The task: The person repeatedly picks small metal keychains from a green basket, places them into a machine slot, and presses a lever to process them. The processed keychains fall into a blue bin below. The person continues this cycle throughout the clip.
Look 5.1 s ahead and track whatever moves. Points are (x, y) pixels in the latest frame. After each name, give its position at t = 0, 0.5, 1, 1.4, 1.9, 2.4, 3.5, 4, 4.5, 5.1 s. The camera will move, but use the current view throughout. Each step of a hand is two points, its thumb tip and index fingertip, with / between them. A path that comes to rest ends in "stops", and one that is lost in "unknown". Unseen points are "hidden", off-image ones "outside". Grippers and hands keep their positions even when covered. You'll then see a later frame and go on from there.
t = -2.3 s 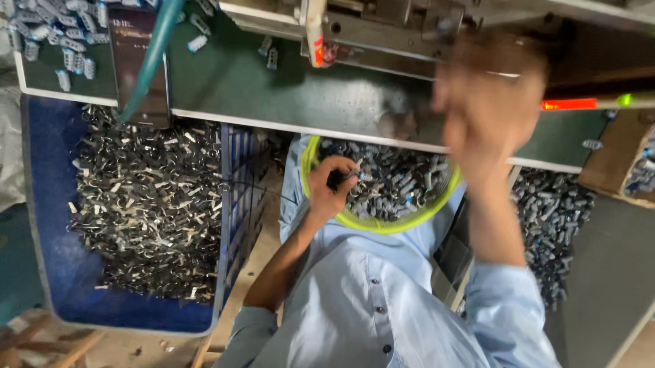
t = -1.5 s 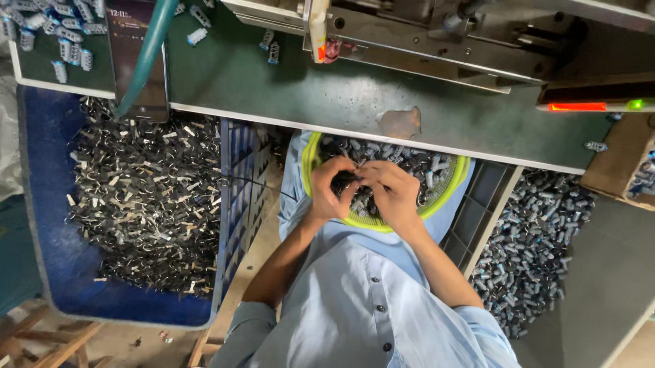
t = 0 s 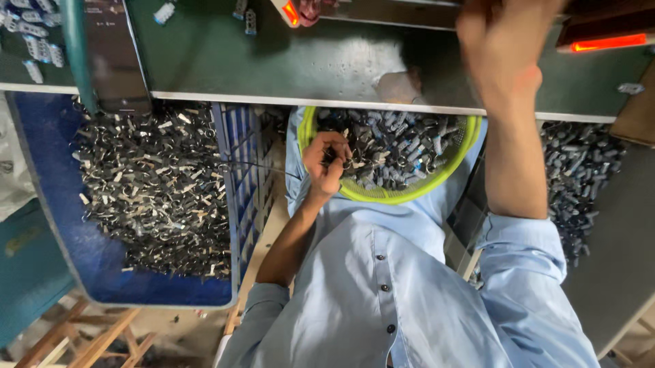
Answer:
bunch of black metal clips: (332, 156) (345, 168) (347, 172) (317, 182) (325, 179) (344, 183) (131, 212) hidden hidden hidden
grey and blue plastic piece: hidden hidden hidden hidden (362, 174) (370, 180) (431, 145) hidden hidden hidden
left hand: (338, 156)/(343, 139) (335, 160)/(337, 146) (355, 187)/(356, 154) (322, 196)/(310, 168) (358, 196)/(342, 168) (354, 188)/(346, 169) (164, 227)/(131, 239) (362, 174)/(361, 167) (404, 130)/(413, 123) (388, 158)/(409, 146)
right hand: (473, 26)/(464, 29) (362, 187)/(373, 151) (366, 204)/(369, 194) (351, 208)/(364, 155) (355, 181)/(365, 160) (374, 183)/(379, 176) (429, 149)/(441, 131) unknown

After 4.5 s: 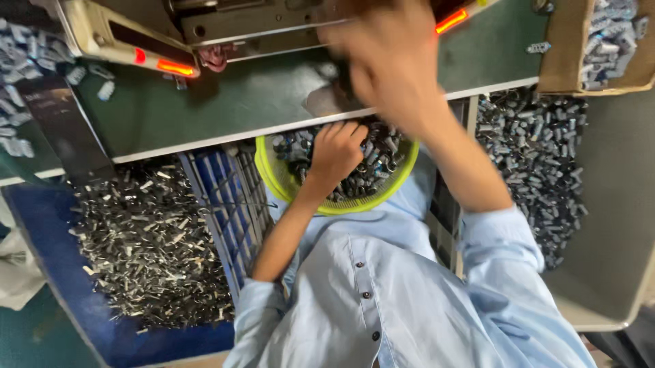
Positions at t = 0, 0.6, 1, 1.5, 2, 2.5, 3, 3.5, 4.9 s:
grey and blue plastic piece: hidden hidden (340, 162) (360, 123) (349, 143) outside outside hidden hidden
small bunch of black metal clips: hidden hidden hidden (287, 172) (320, 169) (284, 169) (277, 186) (309, 179) hidden
left hand: (359, 138)/(365, 130) (352, 168)/(366, 152) (338, 172)/(329, 156) (306, 176)/(303, 156) (334, 150)/(332, 132) (308, 161)/(307, 176) (296, 174)/(305, 186) (324, 170)/(319, 163) (332, 174)/(324, 184)
right hand: (364, 63)/(352, 57) (395, 147)/(388, 137) (359, 164)/(349, 154) (354, 138)/(364, 111) (352, 140)/(339, 132) outside (353, 69)/(347, 69) (340, 160)/(335, 160) (350, 21)/(330, 11)

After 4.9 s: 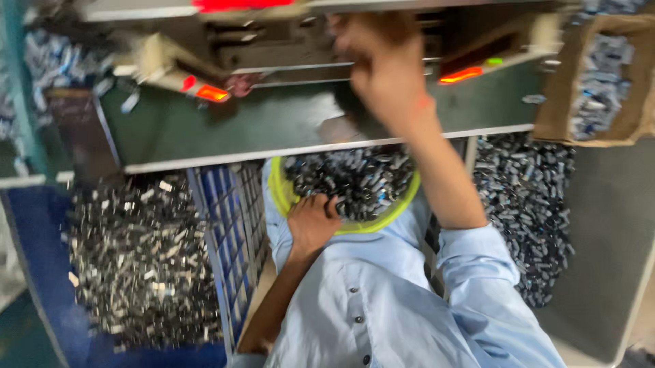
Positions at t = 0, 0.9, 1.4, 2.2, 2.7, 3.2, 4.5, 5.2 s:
grey and blue plastic piece: hidden hidden hidden hidden (362, 111) (331, 23) hidden hidden
grey and blue plastic piece: hidden hidden hidden hidden hidden hidden (341, 174) (361, 28)
right hand: (366, 63)/(349, 54) (327, 184)/(326, 158) (344, 157)/(340, 140) (322, 194)/(332, 180) (364, 111)/(363, 92) (336, 33)/(325, 3) (349, 177)/(349, 168) (379, 39)/(374, 29)

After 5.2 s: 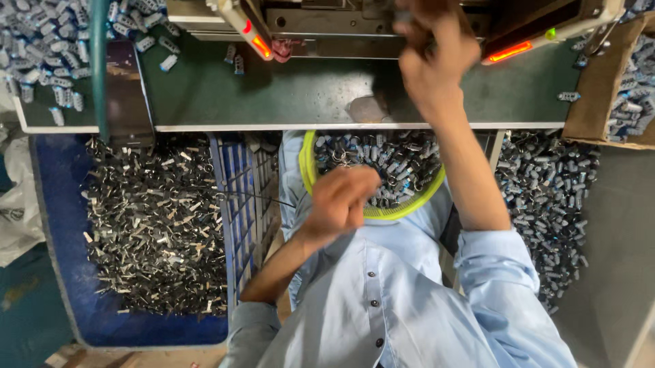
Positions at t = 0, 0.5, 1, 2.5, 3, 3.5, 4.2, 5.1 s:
grey and blue plastic piece: hidden hidden hidden hidden hidden hidden (359, 169) (388, 94)

